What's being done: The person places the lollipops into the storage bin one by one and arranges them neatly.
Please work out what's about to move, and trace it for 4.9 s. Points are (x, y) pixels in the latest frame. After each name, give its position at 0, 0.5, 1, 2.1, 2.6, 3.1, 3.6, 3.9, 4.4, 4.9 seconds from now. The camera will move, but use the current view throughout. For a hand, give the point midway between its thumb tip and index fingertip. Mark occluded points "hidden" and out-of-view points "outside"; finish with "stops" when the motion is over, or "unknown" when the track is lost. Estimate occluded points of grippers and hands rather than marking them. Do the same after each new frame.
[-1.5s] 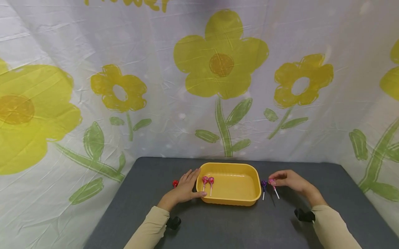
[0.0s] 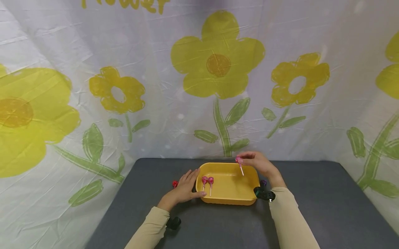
pink lollipop: (240, 163) (230, 163) (226, 165) (220, 172) (219, 178) (219, 174) (217, 173) (217, 171) (219, 168) (216, 172)
right hand: (234, 158) (225, 158) (222, 160) (215, 167) (214, 172) (214, 169) (213, 168) (212, 166) (213, 164) (210, 167)

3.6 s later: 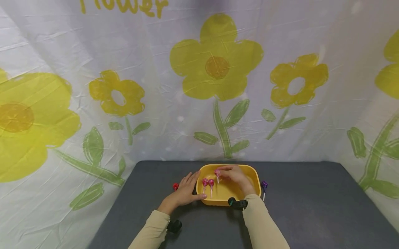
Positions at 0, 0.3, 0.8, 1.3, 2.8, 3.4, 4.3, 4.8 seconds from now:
pink lollipop: (218, 175) (217, 172) (219, 170) (217, 174) (218, 182) (221, 186) stops
right hand: (213, 170) (212, 167) (214, 166) (211, 169) (212, 177) (214, 182) (216, 183) (218, 183)

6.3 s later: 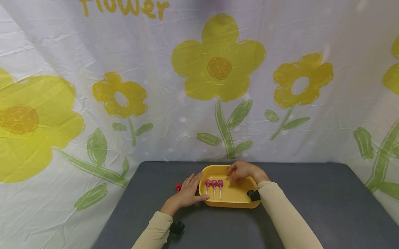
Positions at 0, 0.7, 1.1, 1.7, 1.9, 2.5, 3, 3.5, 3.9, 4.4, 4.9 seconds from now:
right hand: (225, 177) (246, 161) (259, 163) (264, 173) (265, 176) (264, 183) (263, 185) (263, 185) (263, 185) (264, 185) (266, 179)

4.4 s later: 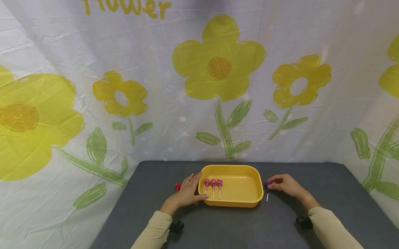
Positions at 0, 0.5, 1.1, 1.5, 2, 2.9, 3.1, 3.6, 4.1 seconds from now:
purple lollipop: (267, 188) (271, 182) (266, 174) (258, 173) (248, 170) (236, 171) (234, 172) (231, 174) (229, 179)
right hand: (263, 184) (265, 178) (260, 169) (252, 169) (242, 166) (231, 167) (229, 167) (226, 170) (225, 175)

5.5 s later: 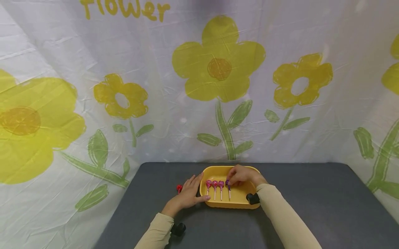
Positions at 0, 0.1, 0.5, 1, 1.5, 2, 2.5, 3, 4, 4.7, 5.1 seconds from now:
right hand: (224, 182) (224, 182) (224, 183) (224, 183) (224, 183) (225, 182) (231, 177) (241, 168) (253, 184) stops

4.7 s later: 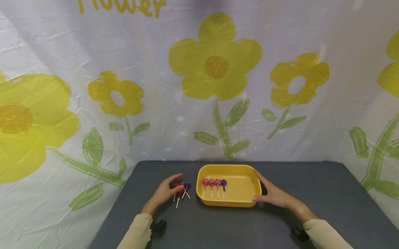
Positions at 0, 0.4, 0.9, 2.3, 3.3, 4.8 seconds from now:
purple lollipop: (186, 188) (186, 188) (187, 187) (187, 178) (198, 171) (221, 172)
left hand: (180, 180) (184, 181) (186, 183) (186, 174) (197, 167) (221, 168)

